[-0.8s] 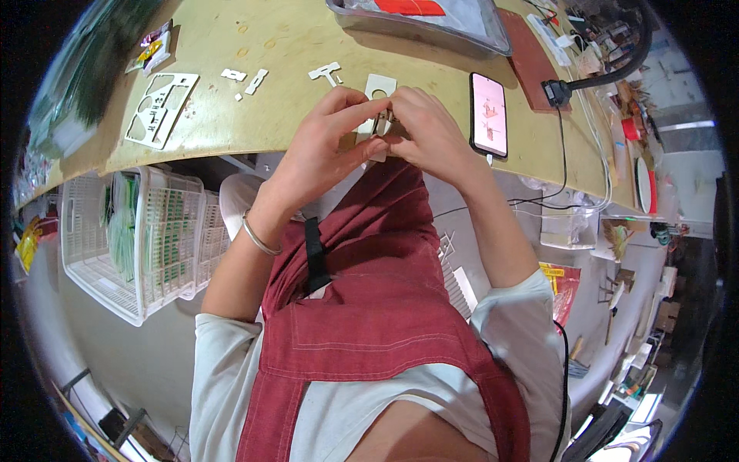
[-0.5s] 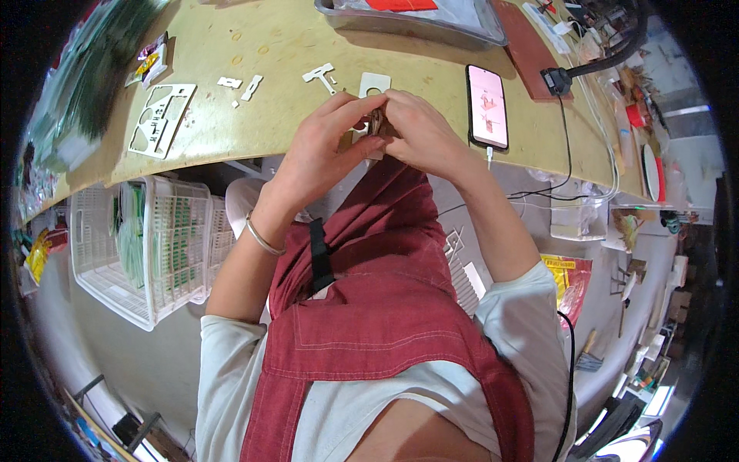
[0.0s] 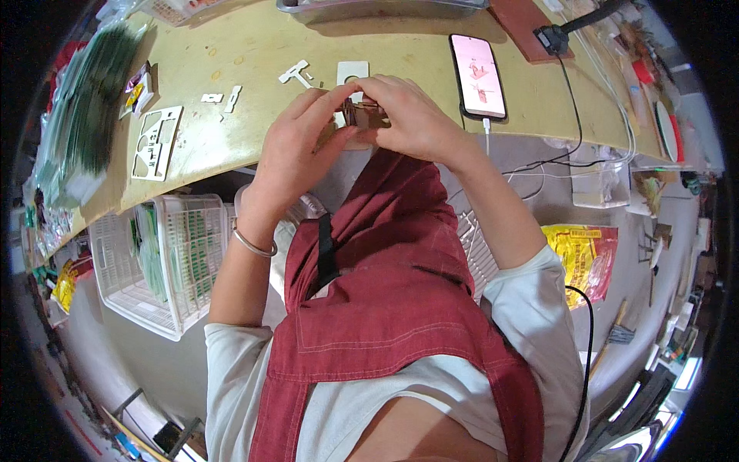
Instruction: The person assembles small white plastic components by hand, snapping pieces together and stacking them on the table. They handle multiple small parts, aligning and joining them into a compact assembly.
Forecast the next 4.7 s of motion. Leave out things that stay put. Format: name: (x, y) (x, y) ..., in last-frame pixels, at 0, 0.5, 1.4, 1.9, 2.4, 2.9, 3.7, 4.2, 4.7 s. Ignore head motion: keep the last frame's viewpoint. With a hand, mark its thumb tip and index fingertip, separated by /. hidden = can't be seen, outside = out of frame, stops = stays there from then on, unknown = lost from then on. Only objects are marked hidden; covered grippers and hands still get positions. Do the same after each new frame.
small interlocking model assembly: (360, 112) (352, 114) (341, 118) (338, 116) (340, 115) (340, 116) (352, 112) (364, 110) (362, 109)
left hand: (346, 133)/(353, 87) (340, 132)/(348, 87) (330, 136)/(341, 90) (328, 134)/(339, 88) (329, 131)/(340, 89) (329, 132)/(342, 88) (329, 124)/(350, 88) (337, 124)/(352, 86) (342, 117)/(352, 90)
right hand: (363, 131)/(361, 101) (369, 127)/(356, 104) (360, 129)/(350, 106) (351, 127)/(348, 111) (359, 114)/(347, 107) (359, 114)/(354, 110) (360, 123)/(363, 102) (369, 129)/(362, 100) (370, 127)/(362, 99)

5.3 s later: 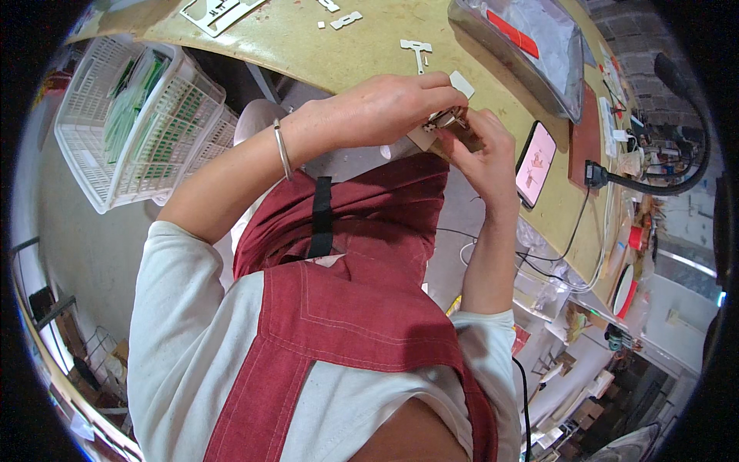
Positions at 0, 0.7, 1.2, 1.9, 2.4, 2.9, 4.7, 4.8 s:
small interlocking model assembly: (450, 122) (445, 122) (434, 117) (428, 113) (428, 112) (426, 109) (429, 115) (429, 115)
left hand: (433, 121)/(459, 106) (422, 125)/(462, 104) (413, 123)/(457, 101) (415, 123)/(451, 98) (417, 122)/(448, 99) (412, 120)/(443, 99) (407, 119)/(440, 102) (406, 119)/(440, 101)
right hand: (443, 135)/(451, 118) (438, 139)/(451, 119) (437, 138)/(444, 120) (434, 133)/(440, 120) (435, 135)/(440, 119) (467, 135)/(475, 113) (415, 134)/(446, 120) (416, 134)/(447, 119)

